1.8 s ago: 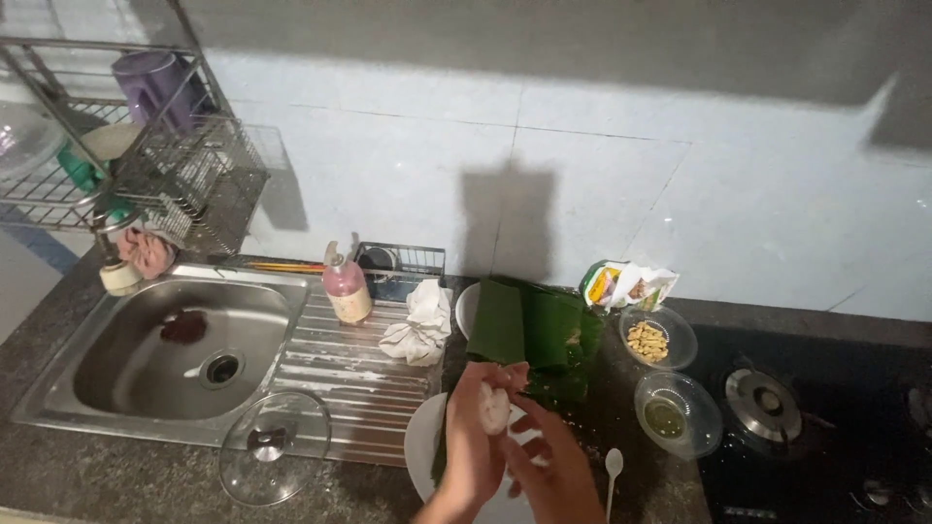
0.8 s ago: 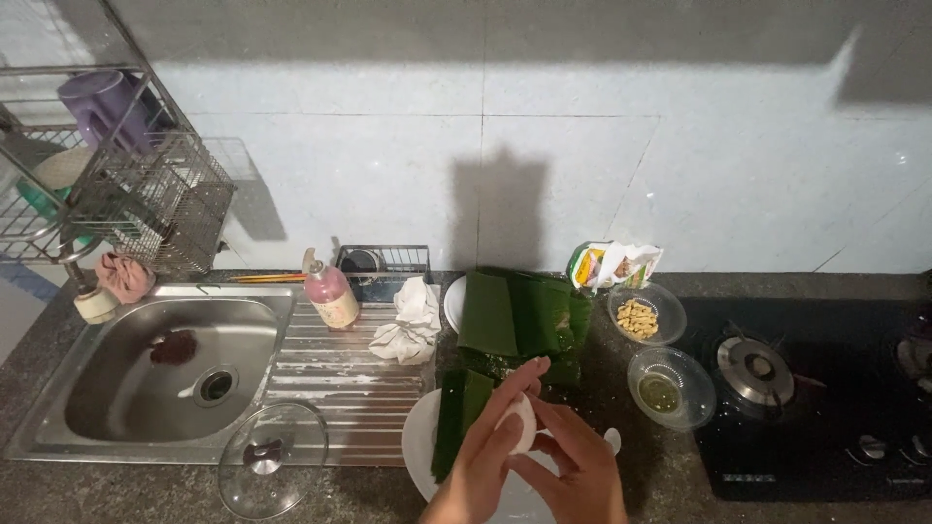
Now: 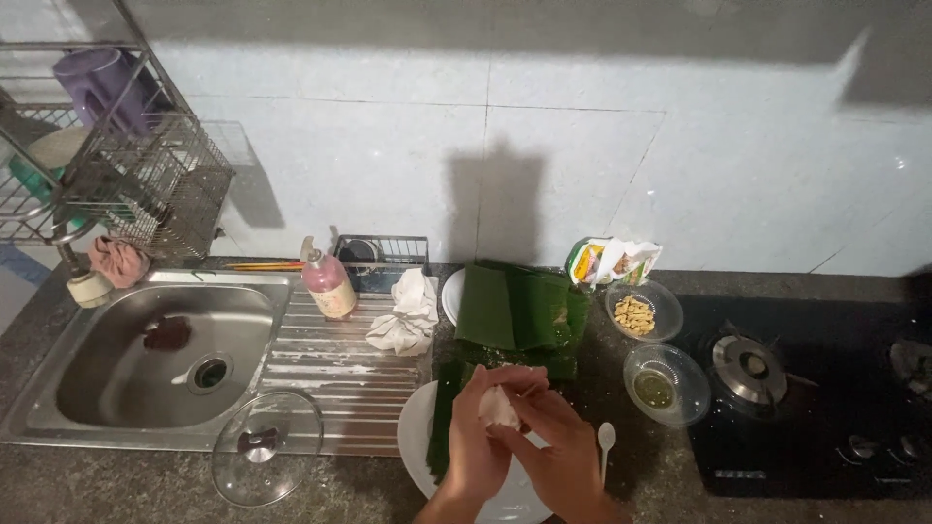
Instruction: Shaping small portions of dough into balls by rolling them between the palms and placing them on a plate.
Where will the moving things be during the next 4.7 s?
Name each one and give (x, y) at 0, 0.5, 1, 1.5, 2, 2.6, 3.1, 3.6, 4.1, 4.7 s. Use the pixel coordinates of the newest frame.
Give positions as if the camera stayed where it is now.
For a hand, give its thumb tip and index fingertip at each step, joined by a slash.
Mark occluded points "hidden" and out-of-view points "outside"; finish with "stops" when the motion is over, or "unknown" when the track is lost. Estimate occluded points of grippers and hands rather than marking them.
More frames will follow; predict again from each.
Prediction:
white dough ball: (498, 409) (470, 399) (517, 422) hidden hidden (525, 422) (525, 423) (524, 424) (523, 425) (527, 416)
left hand: (476, 370)/(533, 371) (451, 356)/(458, 398) (513, 377)/(522, 407) (545, 420)/(557, 383) (546, 410)/(529, 357) (534, 383)/(525, 353) (525, 398)/(518, 361) (544, 400)/(536, 362) (554, 390)/(549, 353) (560, 404)/(555, 369)
right hand: (505, 429)/(517, 374) (526, 419)/(535, 372) (506, 402)/(508, 371) (524, 414)/(537, 378) (507, 413)/(518, 379) (538, 380)/(509, 369) (498, 402)/(493, 358) (555, 395)/(563, 339) (556, 377)/(499, 370) (561, 369)/(497, 355)

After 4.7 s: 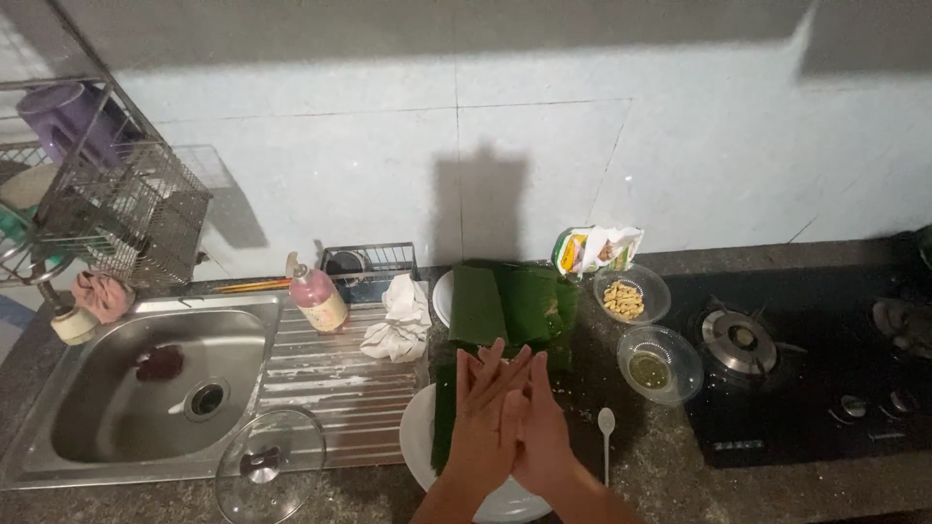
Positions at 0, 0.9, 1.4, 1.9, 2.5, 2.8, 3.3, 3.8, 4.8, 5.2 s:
left hand: (541, 398)/(535, 363) (464, 368)/(479, 362) (468, 355)/(467, 389) (466, 345)/(480, 402) (540, 399)/(554, 372) (529, 409)/(542, 378) (496, 394)/(471, 361) (489, 397)/(462, 360) (485, 438)/(483, 423) (476, 457)/(473, 435)
right hand: (540, 363)/(478, 355) (520, 356)/(503, 384) (469, 378)/(465, 330) (539, 355)/(521, 334) (537, 376)/(479, 370) (521, 377)/(493, 385) (514, 368)/(524, 410) (479, 403)/(464, 361) (534, 437)/(527, 434) (527, 470)/(516, 450)

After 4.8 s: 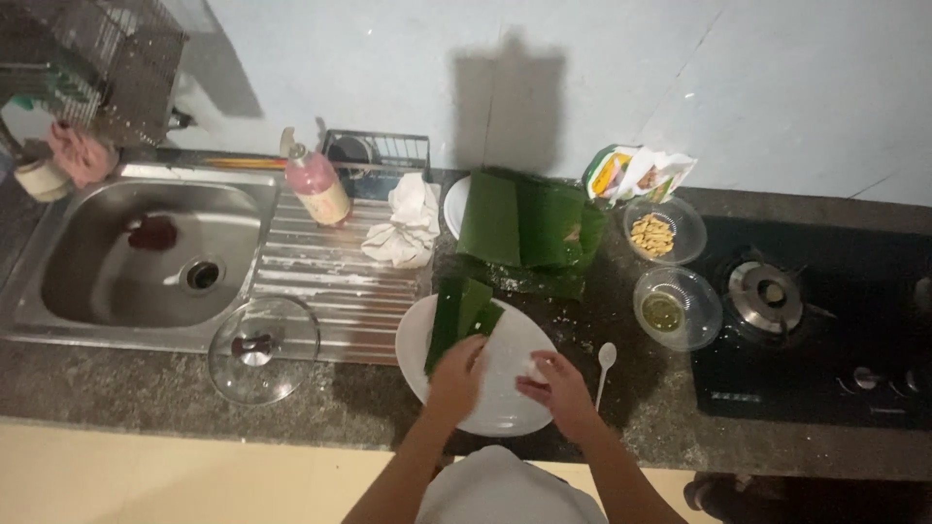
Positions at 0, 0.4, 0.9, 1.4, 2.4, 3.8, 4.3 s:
white dough ball: hidden hidden (507, 393) (507, 365) (518, 361) stops
white plastic spoon: (604, 364) (604, 364) (604, 364) (604, 364) (600, 355) (610, 343) (686, 206)
left hand: (486, 355)/(485, 339) (472, 369)/(472, 348) (499, 371)/(494, 361) (475, 376)/(473, 373) (514, 374)/(515, 350) stops
right hand: (536, 361)/(529, 356) (523, 390)/(514, 369) (518, 402)/(506, 382) (515, 381)/(511, 364) (596, 388)/(600, 396) (619, 373)/(628, 376) (723, 217)/(715, 220)

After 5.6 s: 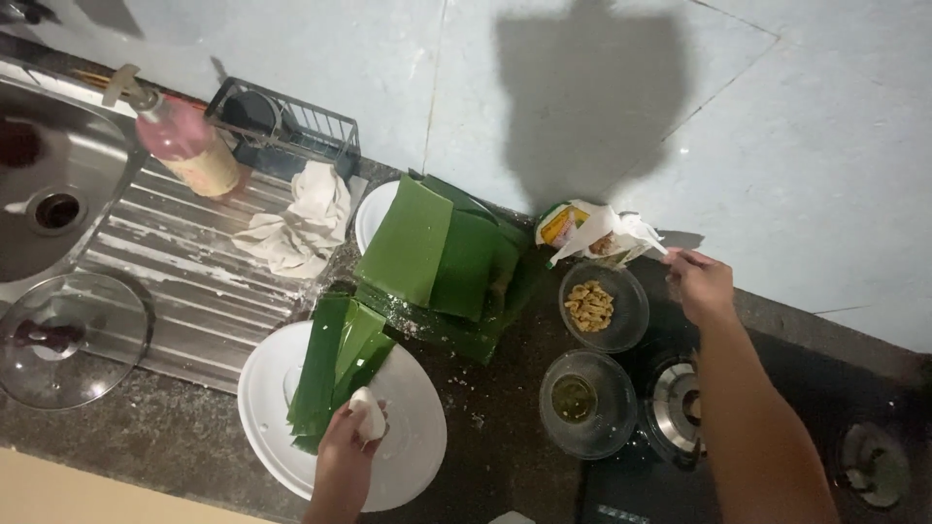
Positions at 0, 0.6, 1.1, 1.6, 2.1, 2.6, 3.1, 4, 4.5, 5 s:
white dough ball: (368, 413) (393, 411) (321, 439) (317, 427) (309, 434) (307, 442) (328, 433) (334, 439) (306, 473) (296, 489)
white plastic spoon: (650, 242) (571, 298) (409, 420) (417, 406) (658, 237) (634, 237) (645, 241) (646, 238) (471, 378) (497, 352)
left hand: (361, 413)/(370, 400) (380, 414)/(392, 397) (312, 449)/(311, 433) (315, 443)/(314, 428) (309, 442)/(310, 429) (309, 447)/(317, 436) (329, 441)/(333, 430) (339, 443)/(344, 430) (309, 479)/(310, 463) (293, 500)/(299, 475)
right hand: (669, 255)/(665, 256) (606, 332)/(602, 325) (443, 445)/(433, 434) (446, 443)/(441, 431) (685, 248)/(682, 247) (649, 247)/(648, 247) (665, 246)/(658, 245) (675, 267)/(673, 260) (507, 416)/(506, 406) (530, 406)/(529, 396)

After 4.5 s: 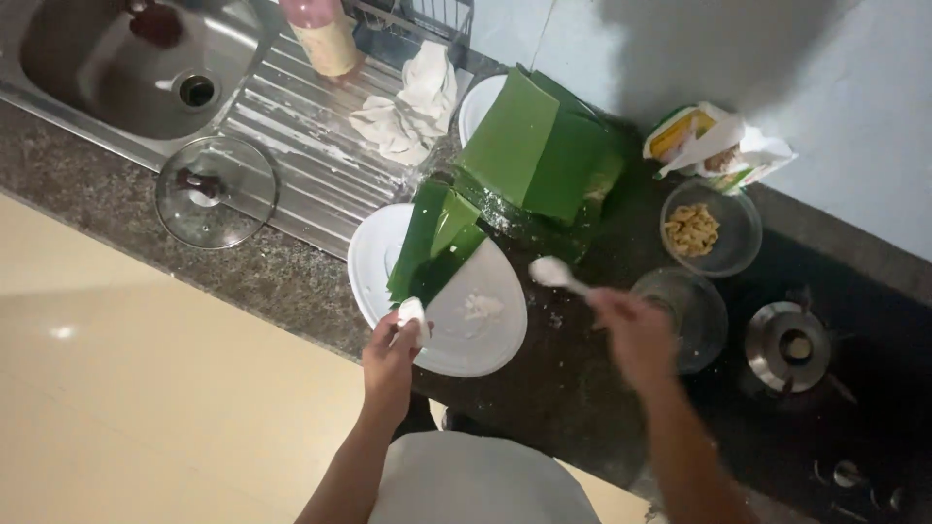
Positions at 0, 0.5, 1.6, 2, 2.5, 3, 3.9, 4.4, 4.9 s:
white dough ball: (412, 317) (405, 325) (399, 336) (398, 342) (469, 296) (488, 301) (486, 301) (479, 308) (462, 304)
white plastic spoon: (559, 277) (589, 255) (762, 175) (691, 192) (538, 200) stops
left hand: (415, 321)/(414, 311) (404, 331)/(407, 317) (414, 320)/(421, 311) (400, 333)/(411, 325) (460, 299)/(463, 290) (482, 307)/(485, 299) (478, 313)/(484, 299) (468, 318)/(474, 303) (462, 317)/(461, 302)
right hand: (600, 302)/(599, 296) (625, 297)/(623, 290) (777, 191)/(782, 183) (695, 207)/(693, 201) (551, 287)/(554, 277) (515, 362)/(521, 353) (514, 336)/(526, 315) (500, 332)/(508, 307) (463, 320)/(468, 294)

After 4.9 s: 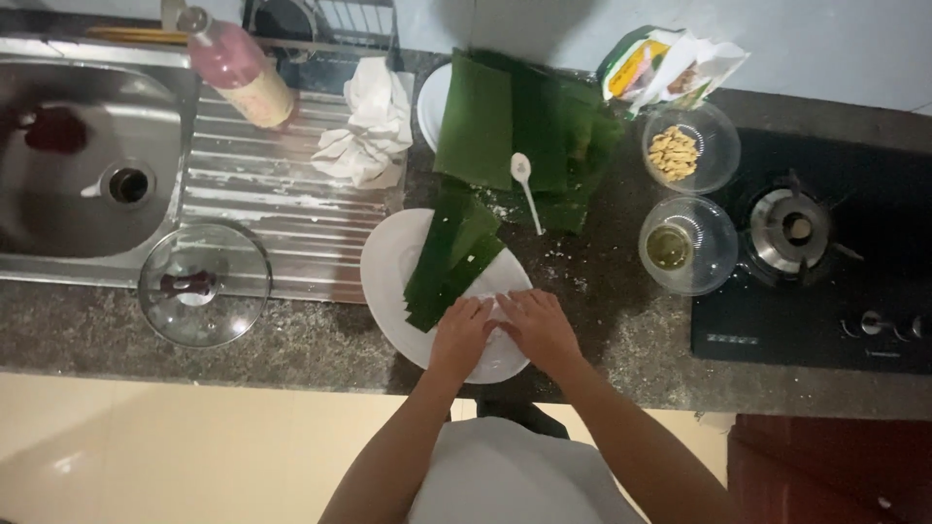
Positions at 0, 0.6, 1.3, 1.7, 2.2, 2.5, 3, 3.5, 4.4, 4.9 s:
left hand: (499, 320)/(491, 306) (489, 310)/(480, 310) (490, 333)/(479, 325) (485, 327)/(490, 312) (481, 321)/(480, 323) (483, 319)/(483, 314) (493, 362)/(494, 333) (489, 350)/(491, 328) (484, 339)/(485, 310) (478, 363)/(474, 328)
right hand: (501, 323)/(496, 297) (499, 315)/(501, 309) (497, 329)/(497, 303) (497, 327)/(496, 316) (499, 321)/(495, 314) (506, 318)/(504, 310) (512, 350)/(503, 326) (506, 344)/(499, 304) (498, 348)/(495, 301) (503, 323)/(490, 298)

